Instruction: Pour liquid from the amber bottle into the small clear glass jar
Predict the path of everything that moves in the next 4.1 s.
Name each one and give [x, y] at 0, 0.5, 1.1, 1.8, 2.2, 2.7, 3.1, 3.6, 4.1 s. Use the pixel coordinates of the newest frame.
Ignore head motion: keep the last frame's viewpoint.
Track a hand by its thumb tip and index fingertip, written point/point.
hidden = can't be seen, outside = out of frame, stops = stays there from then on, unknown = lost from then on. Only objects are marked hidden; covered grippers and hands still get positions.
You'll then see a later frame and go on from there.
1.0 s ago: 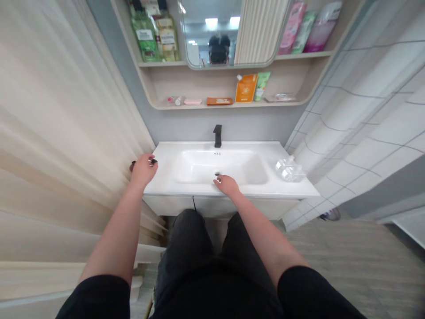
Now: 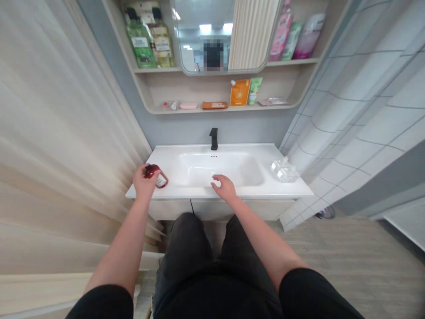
amber bottle with white label: [197, 195] [223, 204] [223, 208] [308, 181] [303, 179] [302, 178] [307, 177] [228, 195] [225, 193]
small black bottle cap: [193, 181] [221, 190] [217, 195] [319, 175] [310, 170] [311, 169] [311, 168] [220, 187] [214, 187]
right hand: [211, 185]/[211, 179] [215, 215]/[219, 191] [214, 218]/[220, 190] [297, 180]/[315, 177] [291, 179]/[306, 178] [313, 184]/[339, 185] [293, 177]/[312, 174] [224, 206]/[223, 186] [221, 207]/[216, 186]

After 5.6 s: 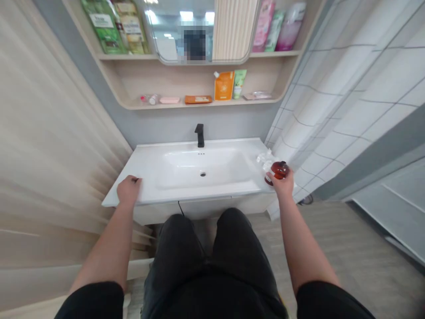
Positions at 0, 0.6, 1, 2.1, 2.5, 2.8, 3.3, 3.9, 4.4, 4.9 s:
small clear glass jar: [262, 159] [262, 159] [261, 159] [203, 201] [204, 205] [204, 205] [202, 204] [204, 203] [204, 201] [205, 199]
white pump dispenser top: [268, 152] [268, 152] [267, 155] [201, 190] [202, 198] [202, 197] [198, 195] [202, 192] [198, 188] [187, 183]
left hand: [140, 180]/[137, 180] [139, 179]/[135, 177] [137, 179]/[135, 178] [203, 199]/[200, 177] [210, 205]/[205, 184] [209, 208]/[207, 183] [207, 201]/[200, 179] [209, 201]/[206, 184] [204, 189]/[201, 179] [196, 182]/[195, 177]

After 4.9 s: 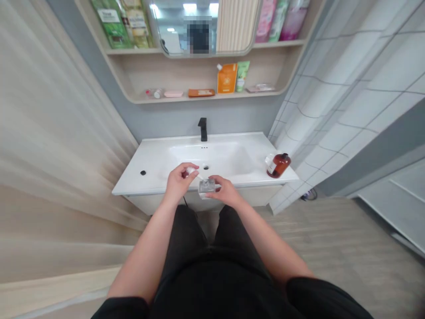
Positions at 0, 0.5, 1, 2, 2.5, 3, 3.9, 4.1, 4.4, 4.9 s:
amber bottle with white label: [279, 166] [279, 166] [279, 166] [279, 166] [280, 163] [278, 164] [203, 164] stops
small clear glass jar: [207, 188] [207, 179] [208, 168] [198, 173] [193, 172] [185, 169] [187, 162] stops
white pump dispenser top: [191, 171] [175, 167] [140, 180] [144, 175] [144, 175] [144, 175] [144, 175] [144, 175] [144, 175] hidden
left hand: [199, 171]/[198, 167] [182, 170]/[178, 165] [146, 180]/[141, 180] [202, 182]/[197, 168] [199, 180]/[191, 168] [191, 175]/[184, 166] [191, 170]/[186, 158] [191, 170]/[187, 158] [190, 171]/[189, 157] [190, 169]/[190, 154]
right hand: [204, 196]/[207, 180] [204, 186]/[207, 172] [206, 174]/[210, 165] [198, 179]/[199, 166] [260, 166]/[266, 168] [263, 163]/[282, 156] [200, 172]/[202, 155] stops

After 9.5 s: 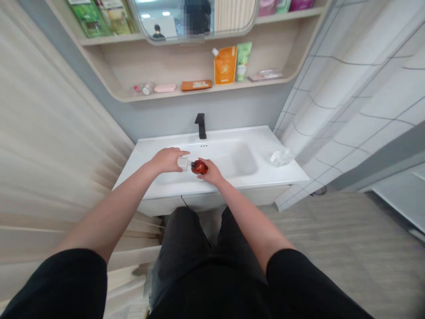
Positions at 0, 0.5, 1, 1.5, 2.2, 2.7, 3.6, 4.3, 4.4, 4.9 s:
amber bottle with white label: [200, 167] [200, 166] [200, 165] [202, 165] [202, 163] [203, 162] [205, 160] [205, 163] [204, 162] [255, 164]
small clear glass jar: [184, 163] [185, 162] [186, 160] [189, 157] [192, 155] [196, 153] [203, 150] [190, 154] [187, 153] [170, 169]
left hand: [182, 170]/[189, 152] [183, 168]/[191, 151] [184, 166]/[193, 150] [185, 164]/[195, 149] [189, 158]/[199, 148] [194, 155]/[204, 148] [200, 155]/[211, 149] [191, 163]/[194, 145] [190, 164]/[189, 147] [178, 173]/[167, 167]
right hand: [199, 177]/[197, 158] [198, 176]/[198, 157] [198, 175]/[199, 156] [198, 174]/[200, 156] [198, 172]/[202, 154] [197, 170]/[203, 153] [199, 168]/[207, 151] [198, 170]/[205, 154] [198, 170]/[205, 154] [246, 167]/[258, 155]

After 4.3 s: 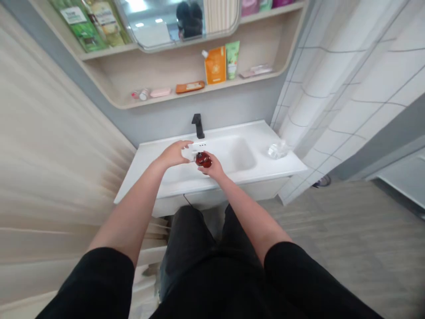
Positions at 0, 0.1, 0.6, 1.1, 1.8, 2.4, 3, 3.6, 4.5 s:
amber bottle with white label: [204, 161] [203, 160] [252, 158] [261, 158] [274, 157] stops
small clear glass jar: [189, 153] [186, 153] [171, 169] [174, 170] [205, 169] [208, 169] stops
white pump dispenser top: hidden hidden [140, 184] [140, 184] [140, 184] [144, 184] [193, 163] [202, 168] [203, 169]
left hand: [190, 162]/[192, 144] [189, 163]/[187, 147] [178, 173]/[167, 167] [180, 175]/[171, 167] [171, 182]/[171, 177] [150, 182]/[149, 180] [196, 166]/[196, 163] [207, 169]/[209, 163] [205, 171]/[212, 164]
right hand: [197, 168]/[203, 152] [197, 168]/[203, 152] [244, 162]/[254, 149] unknown

